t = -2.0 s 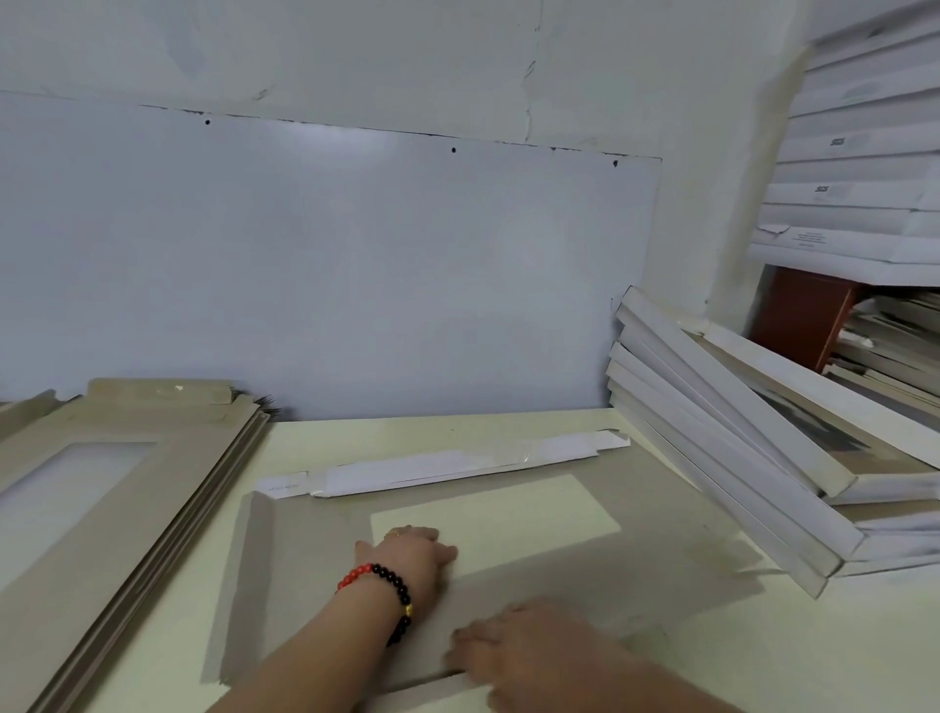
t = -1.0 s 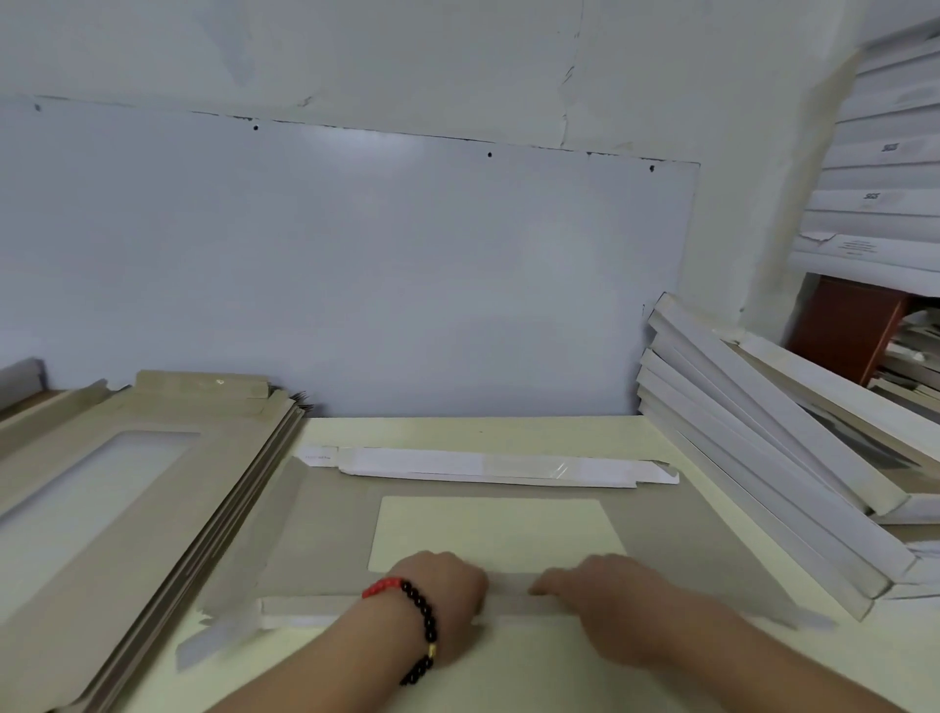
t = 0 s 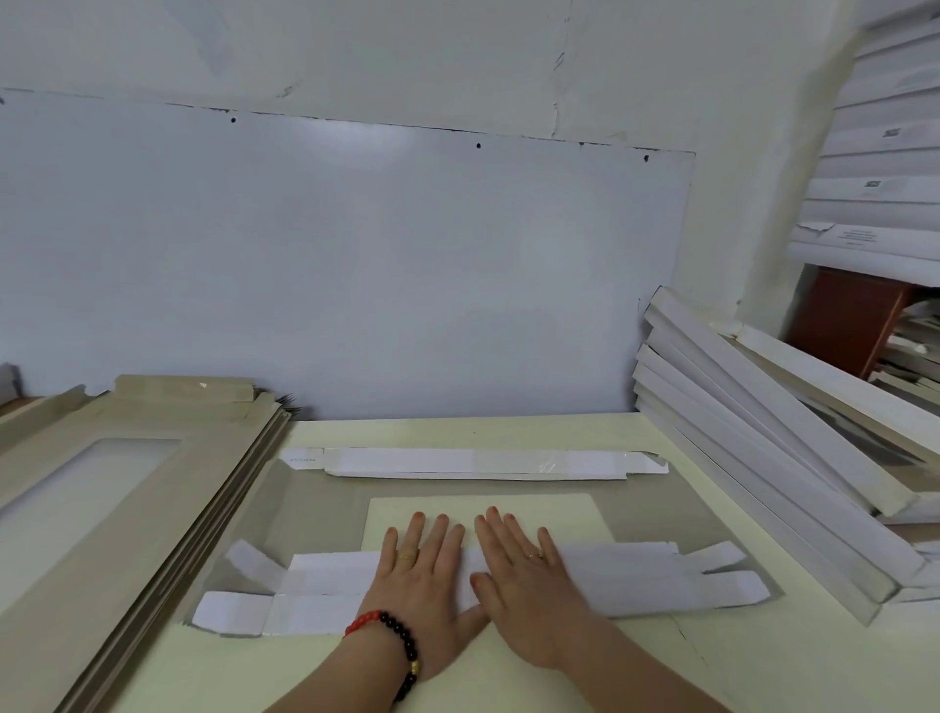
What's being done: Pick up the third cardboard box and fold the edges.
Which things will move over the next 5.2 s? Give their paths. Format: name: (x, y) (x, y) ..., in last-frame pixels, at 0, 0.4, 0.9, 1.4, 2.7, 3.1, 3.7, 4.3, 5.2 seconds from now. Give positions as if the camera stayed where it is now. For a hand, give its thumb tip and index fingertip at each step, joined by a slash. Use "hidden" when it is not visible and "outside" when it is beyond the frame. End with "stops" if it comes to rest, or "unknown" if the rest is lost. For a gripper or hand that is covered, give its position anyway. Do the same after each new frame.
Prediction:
windowed cardboard box blank: (486, 529) (482, 529) (486, 529) (486, 530) (501, 546) (500, 547) (506, 539) stops
left hand: (488, 596)/(458, 516) (384, 582)/(354, 521) (361, 596)/(334, 529) (383, 544)/(391, 540) (415, 637)/(424, 624) (317, 651)/(309, 656) (380, 613)/(376, 592) (400, 589)/(395, 539) (287, 580)/(303, 546)
right hand: (478, 569)/(480, 512) (590, 561)/(586, 517) (681, 551)/(673, 518) (568, 537)/(560, 527) outside/(548, 689) (664, 630)/(670, 626) (554, 577)/(560, 552) (575, 589)/(585, 595) (741, 591)/(710, 540)

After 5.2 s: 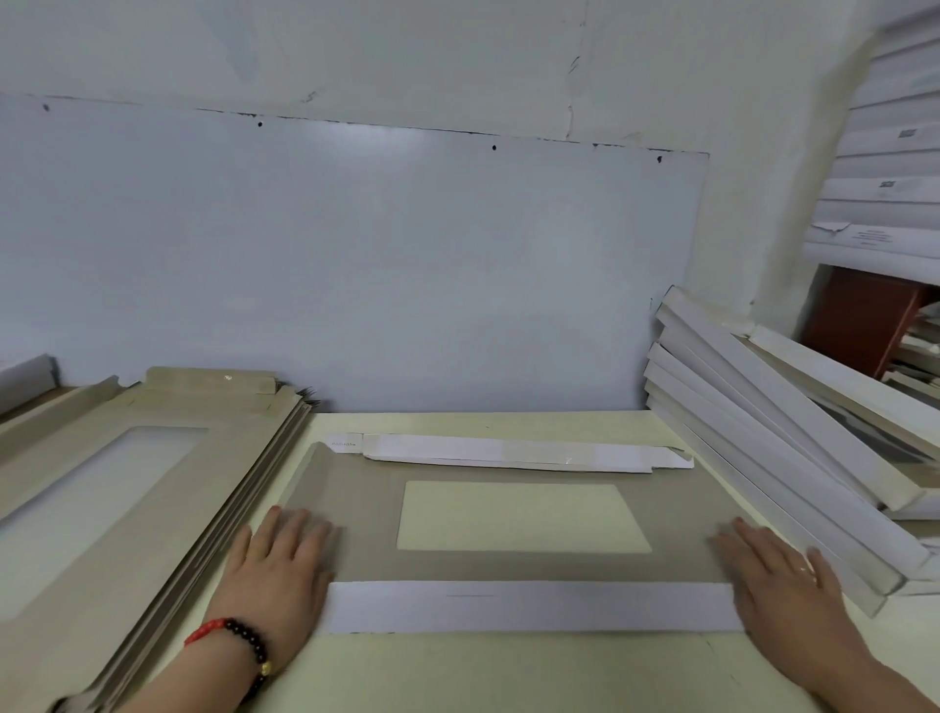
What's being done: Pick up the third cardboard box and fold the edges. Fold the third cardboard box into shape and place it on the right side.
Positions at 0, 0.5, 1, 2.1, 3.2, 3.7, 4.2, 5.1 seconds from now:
left hand: (311, 558)/(325, 529) (479, 659)/(459, 651) (465, 581)/(479, 562) (387, 586)/(371, 524) unknown
right hand: (748, 582)/(718, 533) (565, 679)/(563, 631) (523, 615)/(533, 600) (637, 574)/(628, 522) unknown

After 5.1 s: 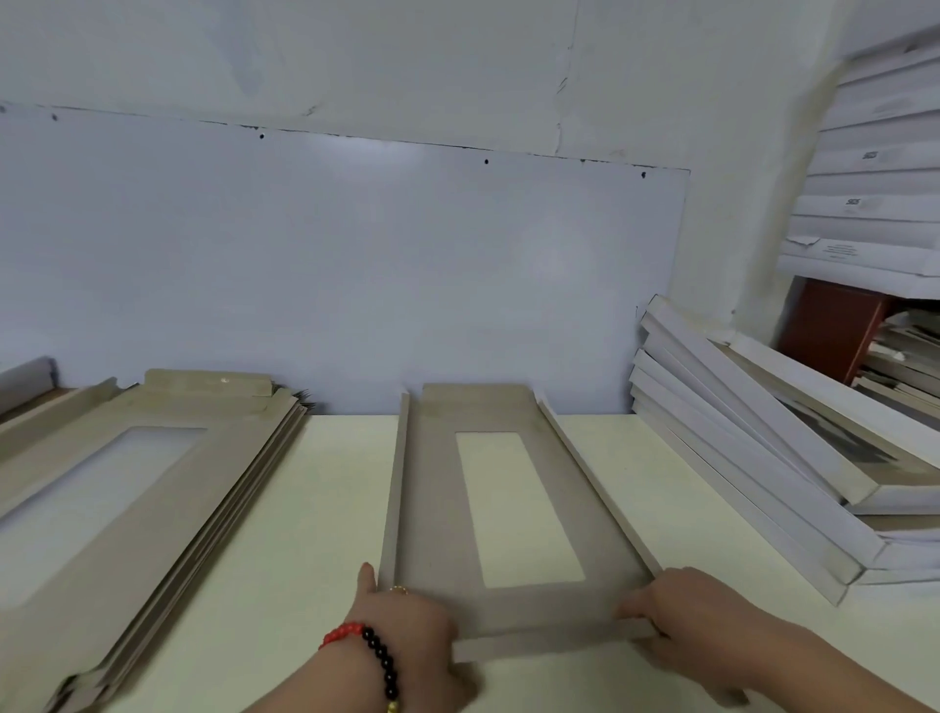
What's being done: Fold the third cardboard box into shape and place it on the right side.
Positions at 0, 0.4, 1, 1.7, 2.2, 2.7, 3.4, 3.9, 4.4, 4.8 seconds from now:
left hand: (465, 652)/(433, 649) (455, 624)/(433, 600) (522, 643)/(490, 638) (486, 625)/(442, 559) (487, 629)/(453, 517) (473, 688)/(468, 664) outside/(489, 704) (462, 650)/(464, 593) (433, 635)/(431, 617) (445, 597)/(449, 598)
right hand: (628, 617)/(620, 617) (578, 604)/(584, 566) (535, 583)/(519, 536) (615, 560)/(605, 521) (595, 579)/(597, 536) (630, 711)/(621, 705) outside/(496, 621) (595, 666)/(590, 576) (641, 663)/(631, 670) (612, 606)/(584, 583)

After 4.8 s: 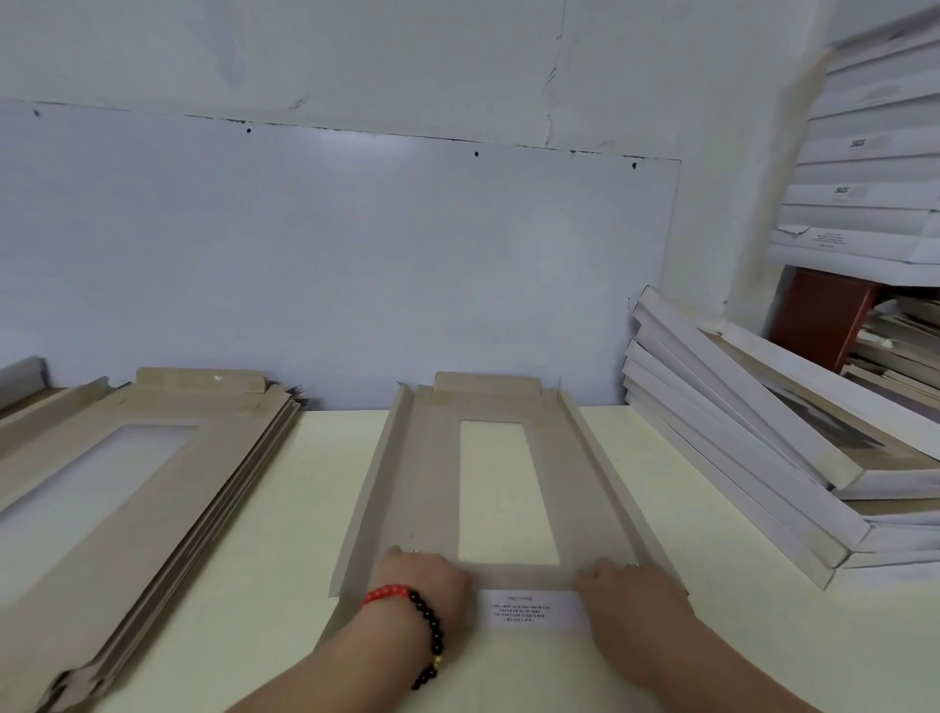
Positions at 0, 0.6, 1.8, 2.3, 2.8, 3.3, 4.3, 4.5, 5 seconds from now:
windowed cardboard box blank: (502, 507) (503, 506) (481, 509) (449, 518) (461, 525) (516, 513) (495, 498) stops
left hand: (438, 587)/(442, 588) (509, 625)/(464, 554) (447, 615)/(451, 587) (534, 662)/(519, 609) unknown
right hand: (603, 593)/(575, 572) (515, 616)/(540, 560) (680, 662)/(646, 638) (542, 590)/(561, 648) (597, 663)/(578, 632) (609, 571)/(619, 573) (710, 590)/(664, 556) (687, 637)/(664, 619) (574, 704)/(582, 658)

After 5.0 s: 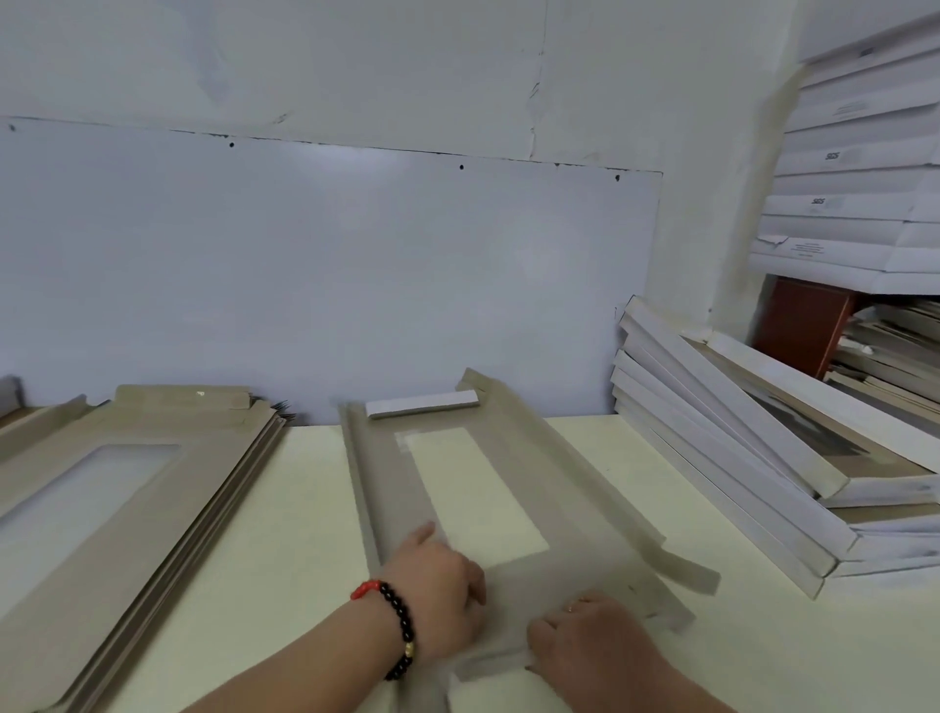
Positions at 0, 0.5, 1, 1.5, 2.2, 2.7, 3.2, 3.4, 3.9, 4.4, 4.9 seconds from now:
left hand: (472, 592)/(482, 585) (455, 646)/(463, 619) (424, 583)/(444, 559) (467, 590)/(462, 524) (410, 579)/(410, 528) (469, 616)/(436, 523) (451, 647)/(448, 627) (432, 636)/(447, 615) (436, 609)/(440, 577) (455, 686)/(445, 685) (467, 608)/(471, 582)
right hand: outside/(574, 679) (575, 643)/(560, 623) (576, 580)/(576, 559) (480, 576)/(475, 520) (570, 559)/(574, 523) (559, 565)/(577, 512) (576, 646)/(546, 604) (540, 619)/(530, 589) (481, 613)/(474, 556) (573, 667)/(545, 615) (507, 627)/(509, 624)

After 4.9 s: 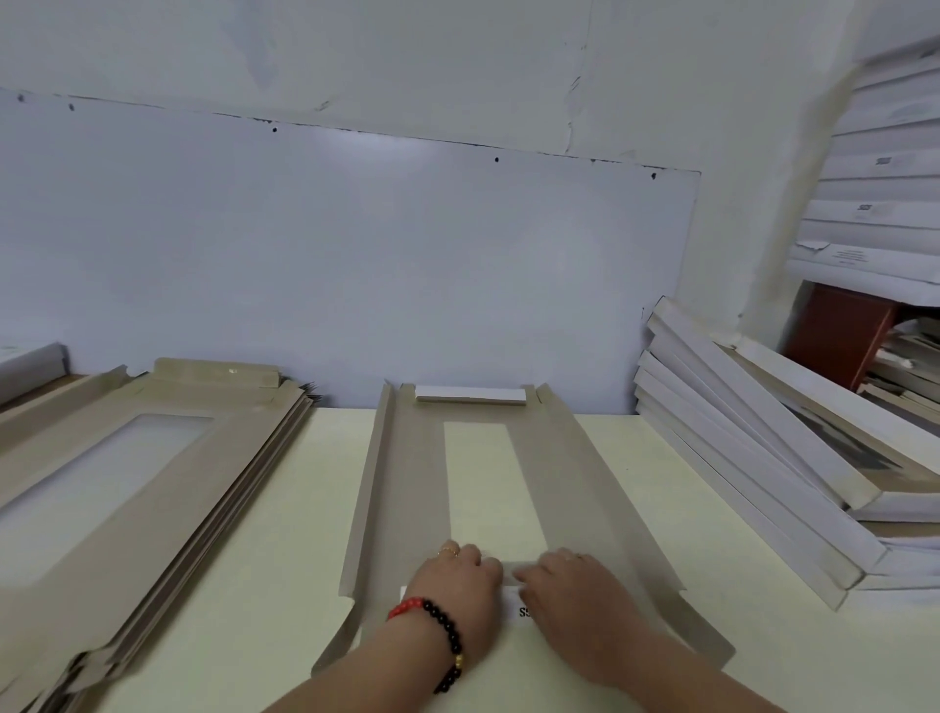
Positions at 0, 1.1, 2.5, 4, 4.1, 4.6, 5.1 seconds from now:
windowed cardboard box blank: (492, 503) (492, 502) (491, 509) (495, 525) (494, 525) (498, 528) (495, 534)
left hand: (485, 591)/(490, 567) (453, 562)/(443, 553) (378, 536)/(324, 495) (373, 622)/(423, 637) (399, 634)/(434, 628) (392, 650)/(415, 655) (391, 645)/(410, 648)
right hand: (524, 612)/(526, 609) (602, 549)/(604, 581) (653, 567)/(673, 578) (620, 601)/(581, 607) (637, 611)/(593, 626) (648, 637)/(593, 643) (649, 648)/(632, 657)

